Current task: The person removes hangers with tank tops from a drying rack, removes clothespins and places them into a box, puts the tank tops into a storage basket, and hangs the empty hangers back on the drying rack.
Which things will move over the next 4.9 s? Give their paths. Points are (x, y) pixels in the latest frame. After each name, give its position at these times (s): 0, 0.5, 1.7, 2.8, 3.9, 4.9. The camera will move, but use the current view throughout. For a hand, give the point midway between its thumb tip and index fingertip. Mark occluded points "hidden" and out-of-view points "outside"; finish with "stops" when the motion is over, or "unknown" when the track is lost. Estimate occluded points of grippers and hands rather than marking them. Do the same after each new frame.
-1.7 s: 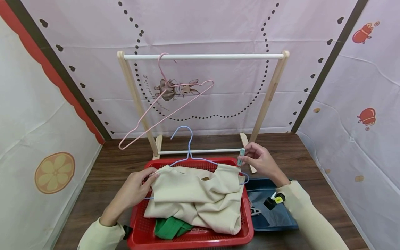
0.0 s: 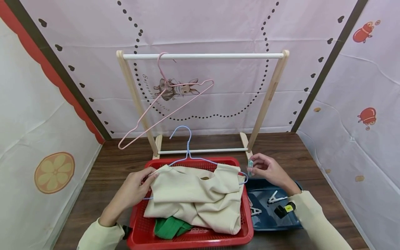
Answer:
mint green clothespin: (250, 168) (251, 172) (252, 180) (252, 186) (262, 199) hidden
right hand: (241, 165) (242, 169) (242, 178) (242, 185) (239, 171) (211, 160)

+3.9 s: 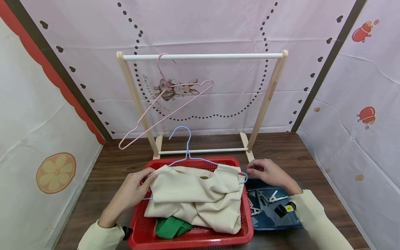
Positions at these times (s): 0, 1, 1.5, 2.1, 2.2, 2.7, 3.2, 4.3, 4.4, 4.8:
light blue wire hanger: (188, 158) (188, 158) (189, 158) (190, 159) (191, 159) (199, 156) (206, 154) (218, 149) (220, 149) (225, 145)
left hand: (151, 176) (152, 176) (152, 175) (153, 175) (153, 176) (151, 177) (150, 176) (145, 176) stops
right hand: (239, 171) (211, 159) (199, 161) (197, 162) (197, 162) (205, 160) (213, 157) (224, 154) (225, 153) (230, 150)

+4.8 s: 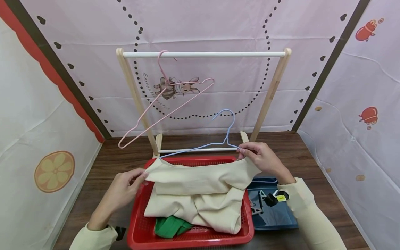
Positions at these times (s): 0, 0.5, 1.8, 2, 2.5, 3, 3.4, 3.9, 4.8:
light blue wire hanger: (226, 144) (230, 137) (236, 129) (237, 127) (237, 123) (240, 118) (241, 114) (240, 110) (235, 105)
left hand: (143, 175) (142, 176) (144, 181) (145, 181) (143, 180) (140, 181) stops
right hand: (231, 150) (234, 149) (225, 147) (225, 146) (225, 142) (226, 136) (226, 133) (224, 129) (221, 119)

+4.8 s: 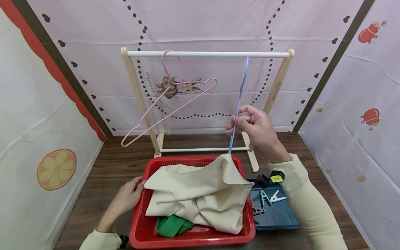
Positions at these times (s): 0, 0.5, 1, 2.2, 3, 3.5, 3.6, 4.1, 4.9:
light blue wire hanger: (239, 105) (239, 100) (238, 95) (237, 105) (234, 106) stops
left hand: (139, 179) (139, 179) (139, 179) (157, 168) (197, 168) (206, 174) (205, 175) (202, 177) (194, 185)
right hand: (224, 119) (225, 113) (223, 112) (219, 118) (216, 120) (213, 120) (213, 120) (212, 121) (215, 118)

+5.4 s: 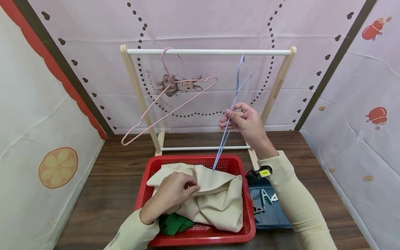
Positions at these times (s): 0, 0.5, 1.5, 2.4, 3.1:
light blue wire hanger: (236, 103) (238, 102) (243, 99) (245, 99) (242, 103)
left hand: (191, 188) (175, 181) (140, 173) (144, 176) (144, 174)
right hand: (219, 112) (221, 110) (231, 97) (232, 94) (230, 98)

